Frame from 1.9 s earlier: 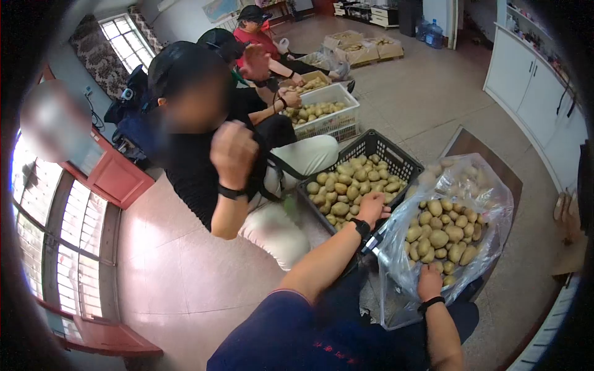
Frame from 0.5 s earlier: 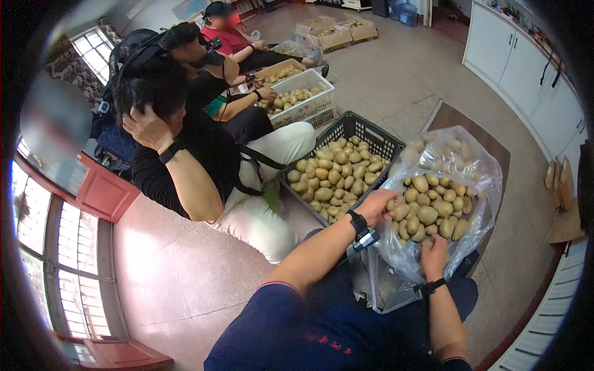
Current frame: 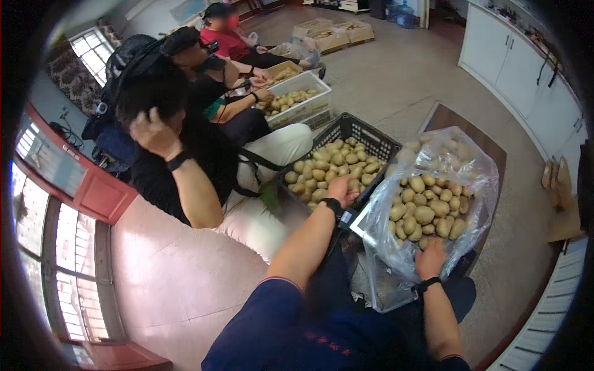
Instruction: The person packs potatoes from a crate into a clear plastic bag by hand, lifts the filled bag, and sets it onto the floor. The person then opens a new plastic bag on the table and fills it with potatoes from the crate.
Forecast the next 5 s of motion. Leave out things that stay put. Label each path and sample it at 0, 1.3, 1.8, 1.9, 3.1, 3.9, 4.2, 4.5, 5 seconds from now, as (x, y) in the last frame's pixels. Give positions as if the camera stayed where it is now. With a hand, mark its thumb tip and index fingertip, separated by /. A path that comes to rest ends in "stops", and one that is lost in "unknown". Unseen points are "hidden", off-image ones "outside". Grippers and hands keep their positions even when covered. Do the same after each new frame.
yellow potato: hidden (421, 241) (416, 237) (412, 234) (366, 189) (350, 191) (344, 196) stops
left hand: (350, 172)/(352, 174) (346, 183)/(341, 185) (367, 180)/(368, 182) (378, 186)/(378, 189) (367, 176)/(371, 181) (343, 172)/(344, 173) (350, 184)/(343, 181) (346, 182)/(342, 181) (342, 179)/(338, 181)
right hand: (422, 251)/(431, 238) (419, 245)/(426, 232) (419, 234)/(419, 233) (413, 230)/(413, 230) (399, 364)/(401, 366) (403, 248)/(394, 229) (426, 245)/(432, 229) (432, 243)/(443, 229) (428, 251)/(447, 235)

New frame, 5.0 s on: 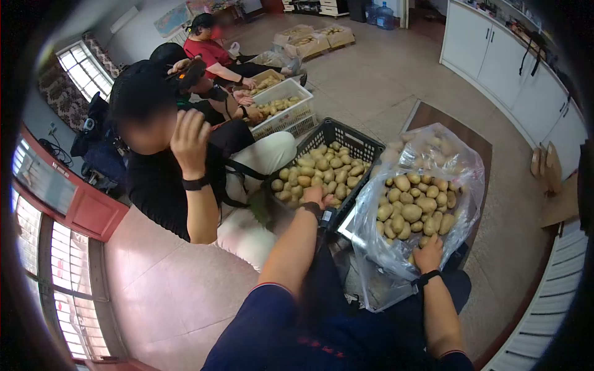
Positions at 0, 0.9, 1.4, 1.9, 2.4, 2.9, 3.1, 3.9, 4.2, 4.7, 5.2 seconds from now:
oval yellow potato: hidden hidden hidden hidden (401, 231) (383, 205) (367, 189) (341, 193) hidden hidden hidden
greenish-yellow potato: hidden hidden hidden hidden hidden hidden hidden (425, 240) (424, 241) (425, 242) (402, 237)
left hand: (327, 183)/(324, 185) (334, 186)/(335, 184) (342, 182)/(345, 181) (356, 186)/(356, 184) (392, 210)/(392, 216) (384, 199)/(385, 200) (369, 185)/(371, 186) (329, 178)/(332, 178) (329, 180)/(332, 179) (356, 188)/(357, 186) (393, 215)/(391, 218)
right hand: (418, 248)/(437, 231) (411, 256)/(427, 244) (412, 258)/(417, 251) (410, 259)/(416, 250) (396, 237)/(403, 222) (400, 229)/(409, 214) (416, 233)/(428, 221) (418, 245)/(437, 233) (422, 246)/(435, 238) (429, 240)/(440, 234) (407, 230)/(407, 228)

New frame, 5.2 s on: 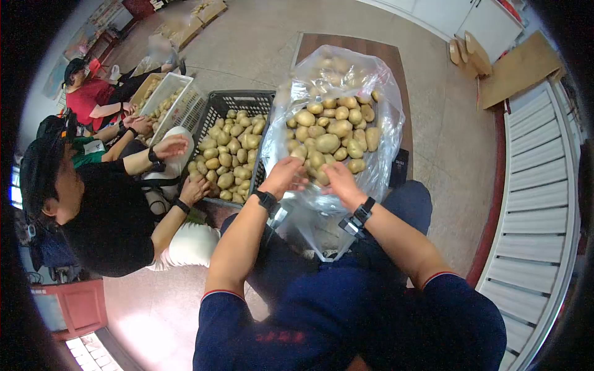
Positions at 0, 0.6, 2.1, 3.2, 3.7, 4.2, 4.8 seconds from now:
greenish-yellow potato: (324, 173) (291, 162) hidden hidden hidden hidden hidden
oval yellow potato: hidden hidden (353, 155) (282, 158) (267, 154) (240, 157) (235, 158)
left hand: (300, 156)/(302, 160) (286, 146)/(292, 149) (235, 144)/(236, 144) (278, 142)/(285, 143) (263, 140)/(270, 142) (233, 143)/(240, 144) (227, 148)/(229, 147)
right hand: (325, 165)/(326, 162) (332, 162)/(336, 144) (352, 161)/(354, 145) (282, 199)/(267, 207) (289, 336)/(301, 346) (334, 345)/(325, 344) (324, 148)/(316, 132)

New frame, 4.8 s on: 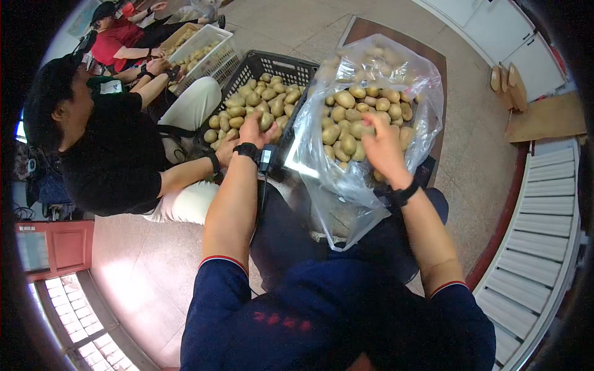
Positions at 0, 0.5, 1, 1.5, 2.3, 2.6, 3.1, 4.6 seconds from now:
oval yellow potato: hidden hidden (348, 149) (356, 149) (326, 145) (316, 132) (277, 119) hidden
left hand: (260, 108)/(261, 108) (263, 110)/(263, 109) (264, 110)/(265, 110) (281, 108)/(284, 110) (330, 127)/(334, 134) (315, 116)/(319, 122) (270, 107)/(276, 110) (285, 119)/(285, 119)
right hand: (368, 134)/(364, 115) (352, 153)/(343, 140) (353, 159)/(345, 148) (357, 165)/(352, 151) (338, 133)/(329, 145) (342, 147)/(340, 146) (359, 162)/(354, 144) (357, 143)/(351, 141)

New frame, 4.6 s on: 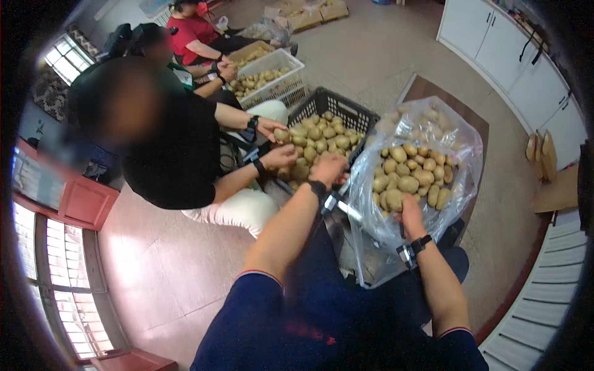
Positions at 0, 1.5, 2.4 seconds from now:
large yellow potato: (394, 199) (333, 162) hidden
left hand: (348, 160)/(347, 160) (336, 165)/(335, 157) (328, 160)/(329, 155)
right hand: (404, 195)/(398, 193) (411, 225)/(415, 212) (411, 210)/(412, 208)

